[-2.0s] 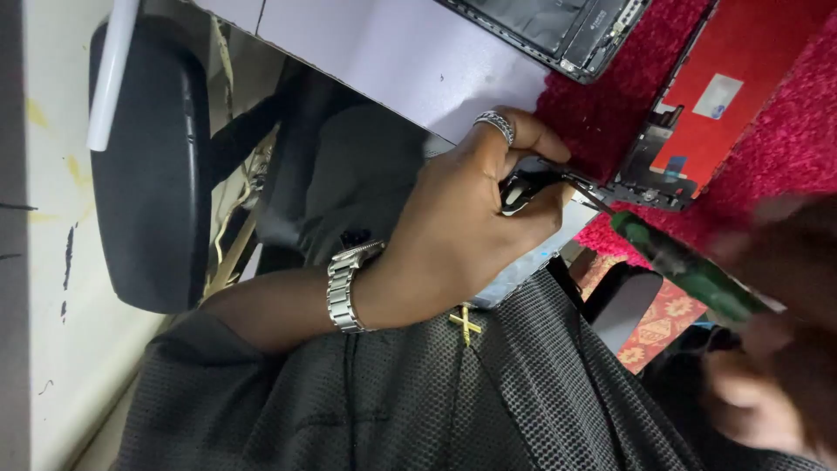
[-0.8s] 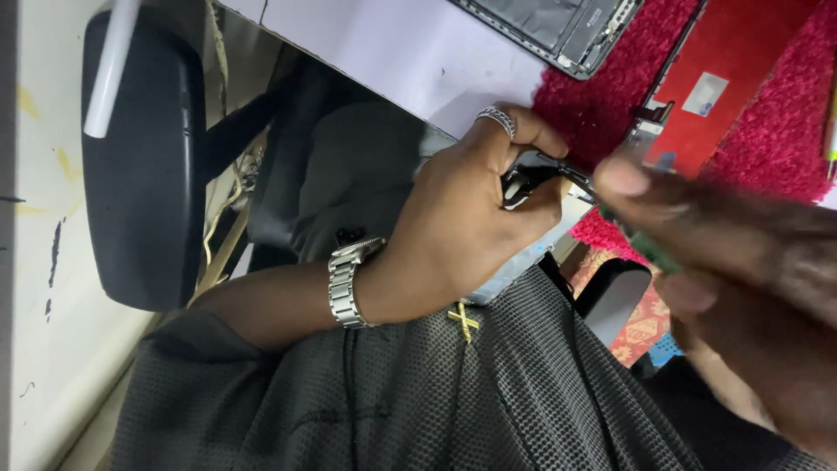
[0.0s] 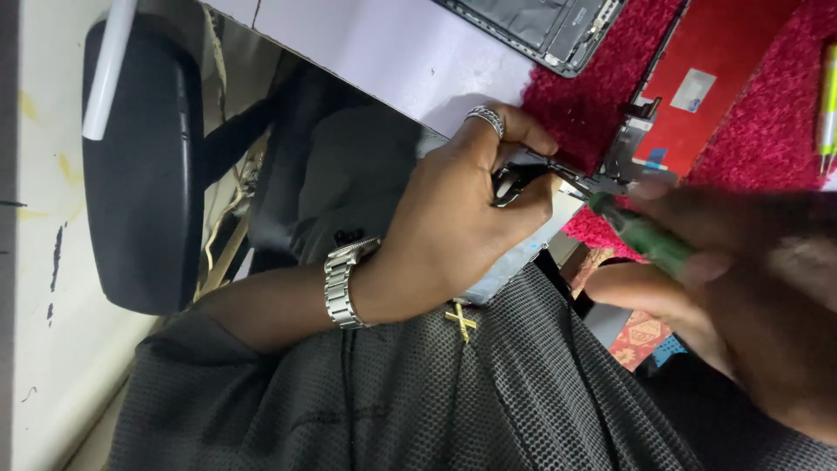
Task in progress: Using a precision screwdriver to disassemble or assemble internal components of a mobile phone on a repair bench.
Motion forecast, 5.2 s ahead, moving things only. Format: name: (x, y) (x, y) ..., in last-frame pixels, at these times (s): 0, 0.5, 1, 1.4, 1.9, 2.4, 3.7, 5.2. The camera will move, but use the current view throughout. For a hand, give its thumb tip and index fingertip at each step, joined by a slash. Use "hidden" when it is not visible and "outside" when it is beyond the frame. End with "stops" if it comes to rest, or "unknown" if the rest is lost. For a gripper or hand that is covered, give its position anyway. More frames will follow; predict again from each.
silver-backed phone display assembly: (522, 247) (522, 247) (539, 236) (567, 280) (573, 307) (575, 307) (564, 309) (558, 290)
green precision screwdriver: (650, 239) (651, 243) (679, 263) (697, 276) (679, 288) (676, 282) (658, 280) (686, 332)
left hand: (550, 185)/(547, 148) (551, 180)/(543, 145) (554, 181)/(551, 137) (588, 248)/(594, 186) (588, 276)/(612, 255) (582, 276)/(608, 261) (582, 282)/(604, 266) (563, 261)/(578, 247)
right hand: (700, 282)/(671, 248) (690, 257)/(617, 196) unknown

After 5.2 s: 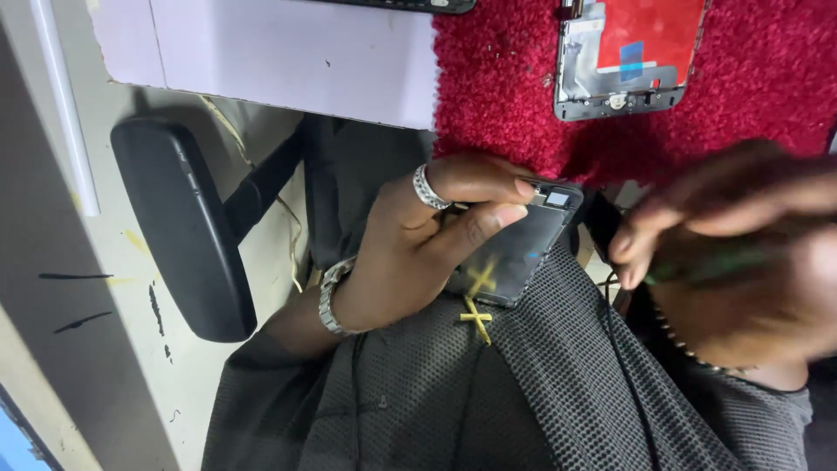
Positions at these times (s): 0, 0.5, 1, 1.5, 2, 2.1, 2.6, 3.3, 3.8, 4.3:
silver-backed phone display assembly: (514, 249) (583, 268) (598, 297) (594, 295) (599, 283) (601, 282) (606, 320) (574, 306) (570, 298) (575, 300)
green precision screwdriver: (713, 266) (770, 311) (836, 364) (809, 356) (816, 349) (816, 347) (824, 359) outside (768, 308) (776, 303)
left hand: (513, 215)/(525, 194) (591, 281)/(599, 234) (599, 306)/(601, 259) (592, 303)/(588, 263) (598, 296)/(595, 257) (603, 299)/(599, 258) (598, 299)/(614, 299) (588, 274)/(597, 249) stops

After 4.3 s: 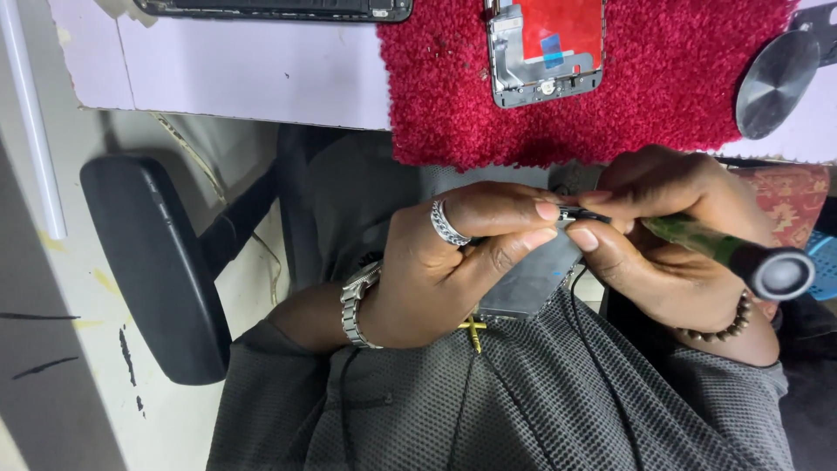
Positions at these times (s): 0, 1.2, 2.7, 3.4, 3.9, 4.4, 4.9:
silver-backed phone display assembly: (534, 270) (423, 190) (428, 181) (425, 181) (423, 182) stops
green precision screwdriver: (706, 242) hidden outside outside outside (560, 51) (549, 51)
left hand: (539, 237)/(547, 212) (418, 135)/(414, 118) (426, 137)/(420, 119) (427, 138)/(420, 121) (426, 137)/(419, 120) stops

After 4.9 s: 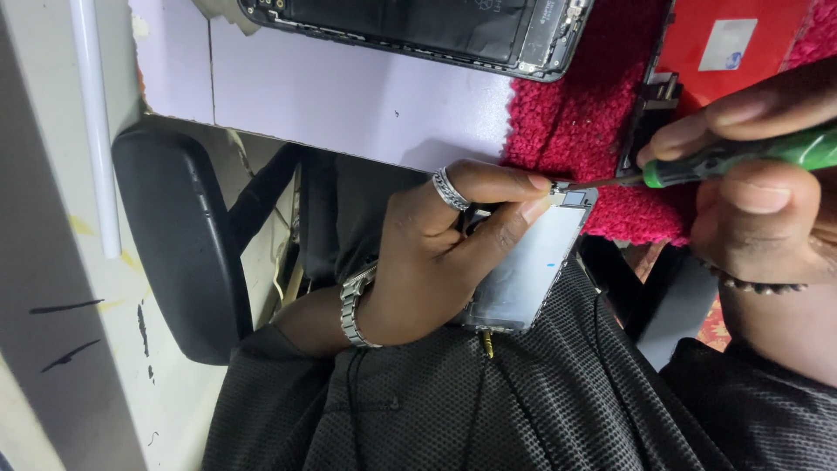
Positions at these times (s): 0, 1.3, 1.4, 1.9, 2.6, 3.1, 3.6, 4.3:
green precision screwdriver: (719, 161) (695, 122) (684, 122) (686, 116) (683, 114) (691, 103) (692, 103) (686, 100)
left hand: (535, 211)/(538, 194) (539, 217)/(545, 196) (539, 216)/(544, 197) (533, 217)/(540, 196) (544, 212)/(558, 188) (551, 210)/(561, 188) (549, 212)/(564, 179) (547, 208)/(539, 160)
right hand: (770, 168)/(737, 127) (717, 94)/(726, 86) (715, 77)/(718, 93) (722, 67)/(700, 121) (721, 64)/(721, 94) (740, 33)/(766, 44) (738, 35)/(763, 48) (730, 34)/(740, 68)

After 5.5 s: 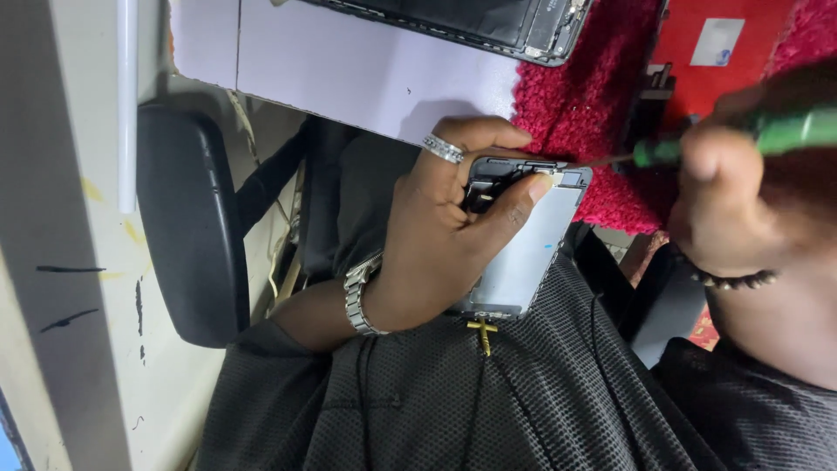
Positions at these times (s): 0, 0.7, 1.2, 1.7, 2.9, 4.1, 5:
silver-backed phone display assembly: (521, 241) (517, 242) (516, 240) (511, 241) (508, 244) (574, 306) (557, 349)
green precision screwdriver: (700, 144) (670, 222) (662, 218) (657, 216) (677, 221) (694, 341) (712, 299)
left hand: (540, 184)/(520, 137) (536, 177)/(506, 135) (538, 172)/(505, 130) (537, 175)/(504, 135) (535, 176)/(501, 142) (588, 333)/(592, 270) (579, 337)/(595, 261)
right hand: (715, 121)/(747, 118) (702, 301)/(717, 230) (691, 215)/(611, 126) (634, 265)/(641, 207) (607, 234)/(635, 193) (600, 311)/(634, 290) (640, 291)/(646, 269)

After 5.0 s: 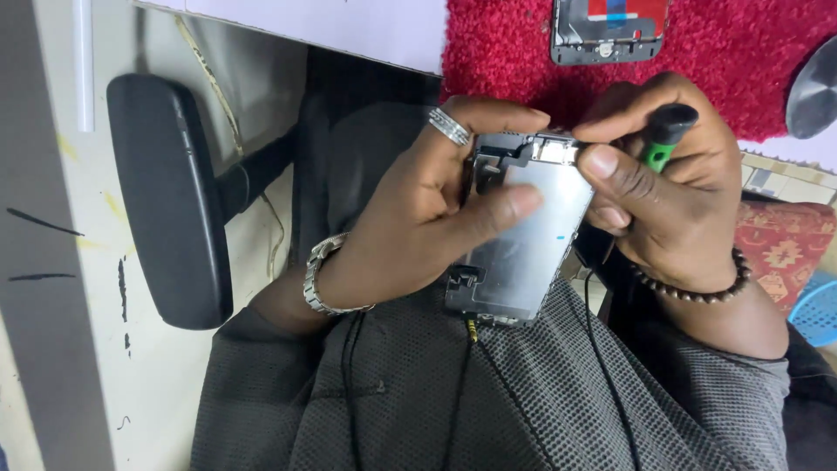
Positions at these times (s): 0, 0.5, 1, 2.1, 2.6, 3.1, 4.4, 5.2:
silver-backed phone display assembly: (518, 230) (508, 227) (480, 205) (455, 144) (446, 140) (449, 136) (451, 128) (448, 127)
green precision screwdriver: (662, 144) (640, 170) (598, 162) hidden outside outside outside outside
left hand: (532, 199)/(538, 120) (512, 179)/(518, 134) (489, 206)/(501, 150) (448, 106)/(440, 39) (448, 103)/(442, 45) (450, 100)/(444, 47) (450, 92)/(443, 42) (448, 87)/(439, 39)
right hand: (591, 153)/(596, 134) (574, 172)/(580, 156) (537, 170)/(545, 144) unknown

